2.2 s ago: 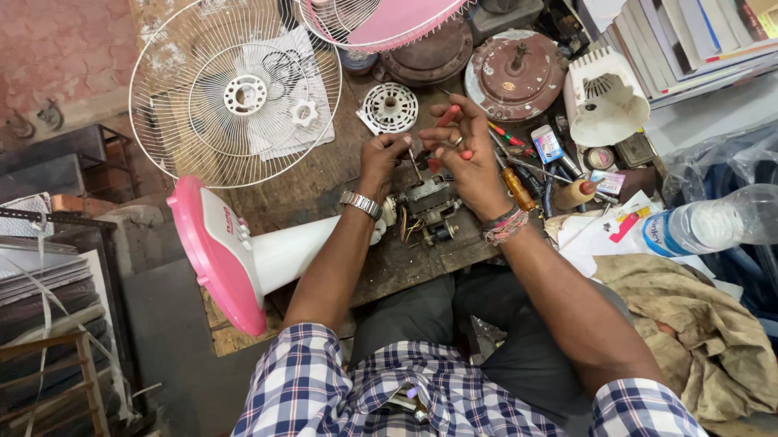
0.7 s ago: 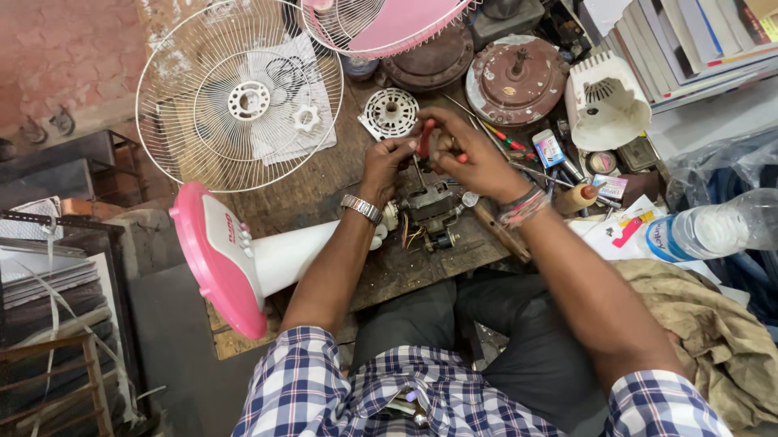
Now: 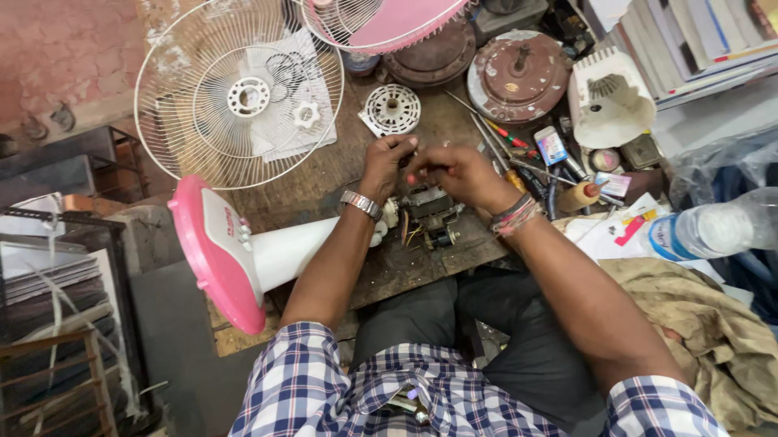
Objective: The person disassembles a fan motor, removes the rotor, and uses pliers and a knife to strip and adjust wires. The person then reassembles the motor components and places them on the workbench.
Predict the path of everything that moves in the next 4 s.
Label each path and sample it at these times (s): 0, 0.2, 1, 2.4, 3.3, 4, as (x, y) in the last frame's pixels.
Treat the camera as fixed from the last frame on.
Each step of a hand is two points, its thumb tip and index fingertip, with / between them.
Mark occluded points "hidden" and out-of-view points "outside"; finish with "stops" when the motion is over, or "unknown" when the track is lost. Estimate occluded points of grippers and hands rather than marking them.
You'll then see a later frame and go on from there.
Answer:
red-handled pliers: (417, 170) (442, 148) (480, 125) (514, 150) (530, 143) (531, 137)
right hand: (432, 178)/(419, 175) (456, 150)/(436, 129) (505, 110)/(514, 91) (536, 137)/(536, 103) (539, 135)/(552, 109) (537, 129)/(537, 114)

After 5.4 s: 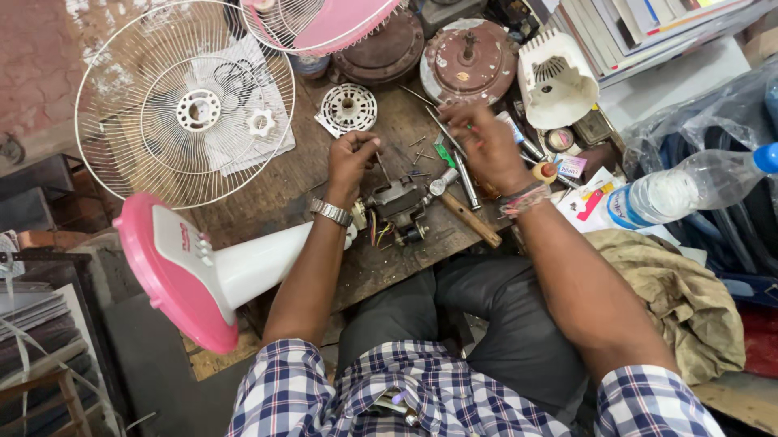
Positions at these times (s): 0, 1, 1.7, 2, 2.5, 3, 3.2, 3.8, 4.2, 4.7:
motor end cover with gearbox: (408, 222) (408, 222) (415, 205) (414, 204) (417, 208) (409, 208) (408, 209) (408, 212) (410, 213) (410, 206)
motor rotor with shaft: (390, 186) (392, 178) stops
right hand: (454, 127)/(456, 119) (437, 221)/(450, 207) (400, 213)/(432, 191) (403, 221)/(434, 195) (408, 221)/(439, 200) (396, 241)/(393, 215) (381, 231)/(377, 214) (386, 252)/(404, 229) (388, 228)/(405, 216) (396, 214)/(434, 169)

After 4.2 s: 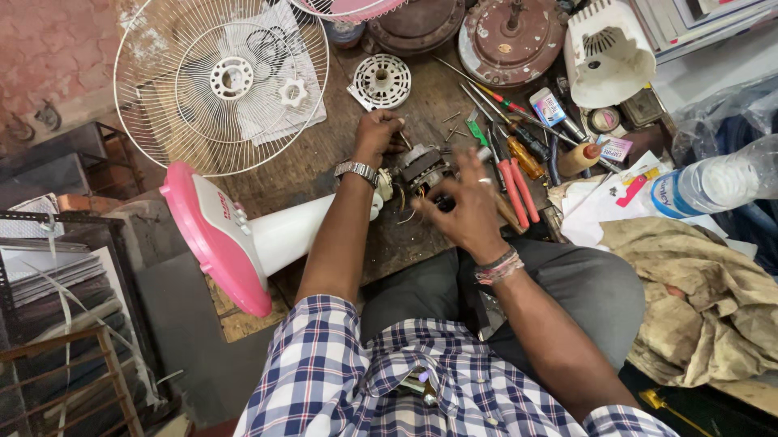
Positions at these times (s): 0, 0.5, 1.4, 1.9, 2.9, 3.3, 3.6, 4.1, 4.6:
motor end cover with gearbox: (439, 192) (438, 185) (446, 178) (444, 179) (492, 108) (446, 86) stops
right hand: (414, 206)/(432, 195) (421, 192)/(464, 147) (430, 181)/(457, 170) (424, 187)/(452, 176) (487, 150)/(514, 71) (462, 114)/(439, 62) (484, 99)/(477, 53) (464, 201)/(475, 184) (424, 172)/(441, 171)

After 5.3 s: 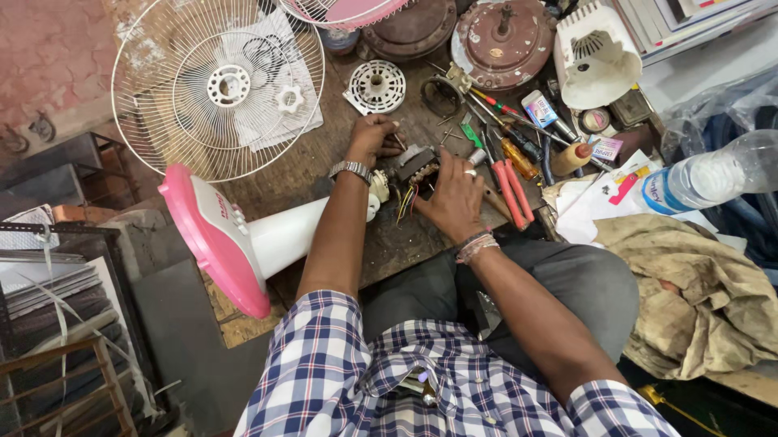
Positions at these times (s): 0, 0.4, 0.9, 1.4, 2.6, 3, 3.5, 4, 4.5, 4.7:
motor stator with coloured wires: (419, 165) (418, 165) (424, 176) (452, 207) (481, 117) (471, 123) (438, 136) (449, 148) (451, 142) (454, 140)
motor rotor with shaft: (408, 153) (409, 153) (410, 157) (415, 161) (430, 180) (430, 180) (430, 180) (430, 180) (430, 180) hidden
pink and white fan stand: (247, 239) (247, 239) (247, 239) (247, 239) (261, 268) (268, 272) stops
left hand: (394, 123)/(395, 125) (395, 122)/(395, 123) (394, 122)/(394, 123) (393, 122)/(395, 122) (393, 114)/(386, 114) (460, 157)/(437, 115) (428, 144)/(424, 126) (441, 156)/(441, 137) (444, 145)/(446, 134) (441, 140)/(447, 135)
right hand: (411, 199)/(444, 148) (400, 189)/(438, 146) (412, 197)/(445, 160) (429, 224)/(469, 189) (493, 113)/(492, 118) (489, 111)/(472, 123) (468, 125)/(465, 123) (462, 153)/(453, 140) (467, 144)/(460, 133) (469, 140)/(462, 128)

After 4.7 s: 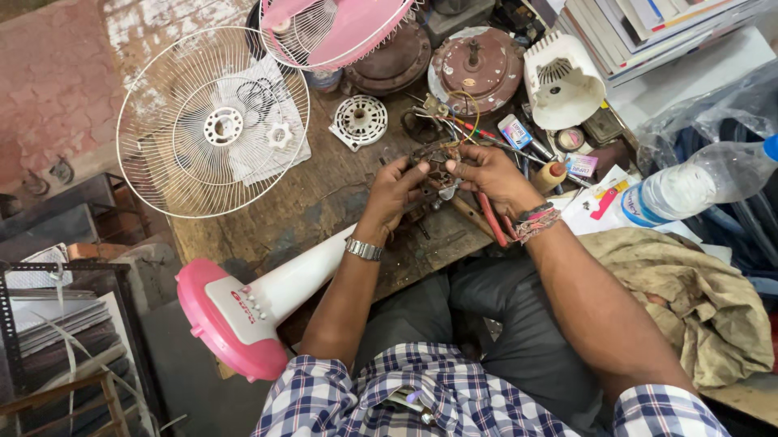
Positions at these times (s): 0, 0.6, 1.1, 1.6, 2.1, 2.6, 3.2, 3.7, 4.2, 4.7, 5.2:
motor stator with coloured wires: (435, 166) (440, 161) (447, 155) (457, 153) (493, 135) (489, 139) (472, 144) (461, 152) (463, 149) (455, 155) (447, 154)
left hand: (423, 166)/(429, 161) (412, 158)/(426, 158) (426, 166)/(432, 148) (457, 190)/(457, 142) (445, 194)/(449, 183) (444, 191)/(446, 193) (434, 183)/(439, 191) (431, 169)/(434, 167) (439, 176)/(436, 152) (447, 179)/(442, 166) (437, 170)/(429, 152)
right hand: (449, 165)/(444, 154) (465, 153)/(455, 156) (472, 133)/(457, 154) (485, 124)/(459, 134) (534, 110)/(471, 118) (532, 112)/(470, 121) (506, 126)/(465, 125) (480, 133)/(453, 136) (477, 122)/(453, 135) (470, 128)/(447, 139) (466, 133)/(445, 143)

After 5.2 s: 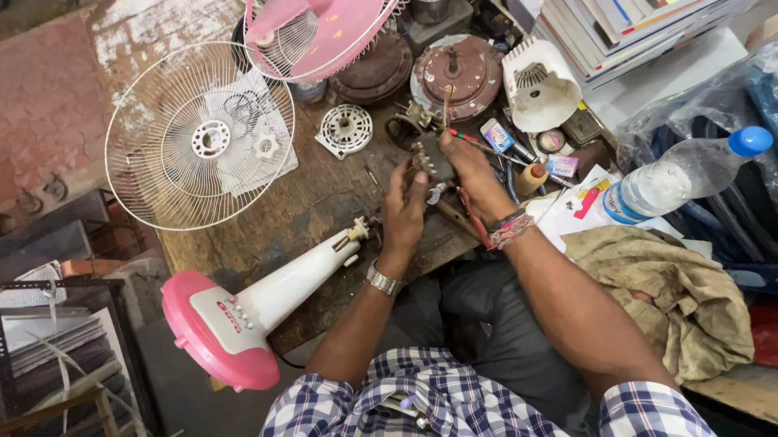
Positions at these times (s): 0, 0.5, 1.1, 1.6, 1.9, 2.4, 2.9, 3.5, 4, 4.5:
motor stator with coloured wires: (430, 160) (412, 166) (423, 173) (419, 172) (419, 177) (423, 178) (422, 178) (412, 170) (430, 159) (429, 155)
left hand: (421, 177)/(413, 159) (406, 176)/(404, 164) (422, 188)/(412, 167) (435, 191)/(409, 171) (440, 192)/(407, 174) (445, 195)/(410, 173) (446, 195)/(410, 174) (406, 177)/(401, 159) (394, 200)/(369, 170) (355, 264)/(342, 231)
right hand: (448, 139)/(429, 150) (438, 160)/(432, 151) (450, 149)/(450, 146) (456, 144)/(456, 144) (449, 148)/(449, 148) (448, 146)/(448, 150) (448, 148)/(448, 150) (427, 175)/(426, 165) (440, 161)/(441, 163) (439, 155)/(445, 159)

